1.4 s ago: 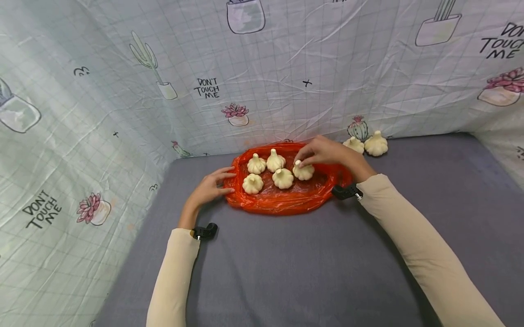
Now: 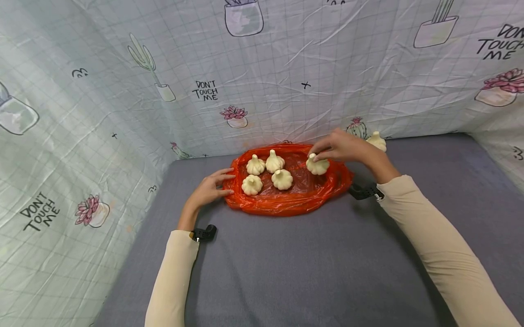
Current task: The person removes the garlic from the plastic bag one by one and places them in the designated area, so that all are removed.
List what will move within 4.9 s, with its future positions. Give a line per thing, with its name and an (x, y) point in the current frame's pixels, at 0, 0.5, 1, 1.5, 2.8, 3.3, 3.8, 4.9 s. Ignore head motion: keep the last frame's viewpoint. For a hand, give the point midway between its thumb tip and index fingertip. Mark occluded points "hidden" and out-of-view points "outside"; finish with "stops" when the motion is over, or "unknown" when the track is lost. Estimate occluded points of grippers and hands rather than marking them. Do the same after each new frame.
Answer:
white garlic bulb: (318, 164) (326, 161) (340, 158) (355, 156) (390, 154) (399, 150) (407, 150) (407, 144)
right hand: (311, 160) (319, 156) (335, 153) (351, 151) (390, 145) (404, 140) (412, 139) (410, 132)

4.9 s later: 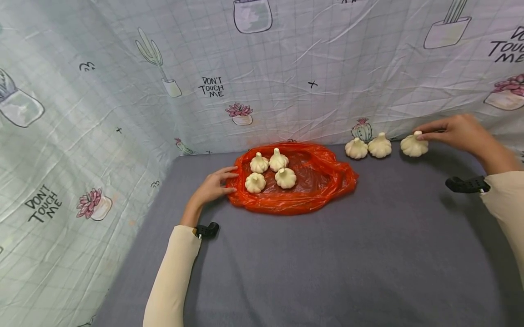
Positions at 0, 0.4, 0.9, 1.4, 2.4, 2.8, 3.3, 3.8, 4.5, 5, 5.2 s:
right hand: (417, 133) (412, 131) (409, 130) (407, 131) (394, 132) (361, 145) (319, 163) (300, 168) (284, 173) (279, 175) (280, 176)

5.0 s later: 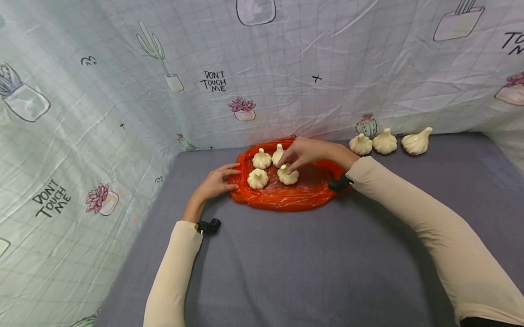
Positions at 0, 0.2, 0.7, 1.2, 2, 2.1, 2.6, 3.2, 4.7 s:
white garlic bulb: (287, 174) (288, 175) (288, 175) (290, 174) (306, 172) (308, 171) (316, 169) (327, 164) (358, 155)
right hand: (281, 171) (282, 172) (281, 172) (284, 171) (302, 168) (304, 167) (311, 164) (325, 158) (360, 147)

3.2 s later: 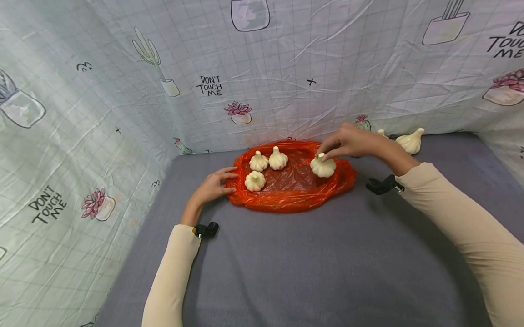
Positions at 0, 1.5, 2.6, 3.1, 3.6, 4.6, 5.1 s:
white garlic bulb: (323, 165) (353, 156) (361, 156) (365, 157) (364, 157) (362, 160) (362, 161)
right hand: (320, 160) (354, 148) (363, 148) (366, 149) (365, 150) stops

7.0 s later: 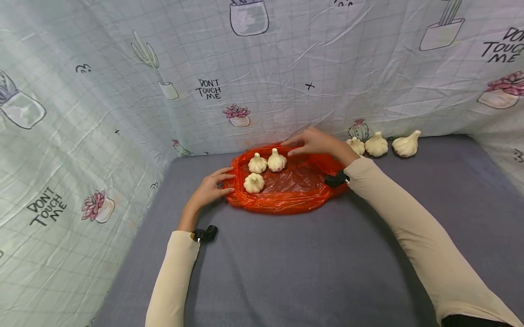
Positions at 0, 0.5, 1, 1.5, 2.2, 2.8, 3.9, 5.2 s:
white garlic bulb: (277, 162) (277, 162) (276, 163) (277, 162) (286, 163) (296, 165) (312, 165) (333, 161)
right hand: (286, 151) (275, 152) (271, 155) (273, 154) (281, 155) (294, 159) (312, 158) (334, 154)

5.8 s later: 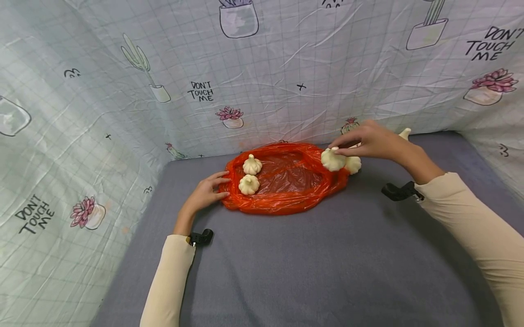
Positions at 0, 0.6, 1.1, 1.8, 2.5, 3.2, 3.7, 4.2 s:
white garlic bulb: (333, 159) (340, 156) (350, 153) (361, 152) (367, 153) (374, 155) stops
right hand: (334, 152) (344, 148) (352, 145) (364, 144) (370, 144) (377, 145) (379, 146) (379, 149)

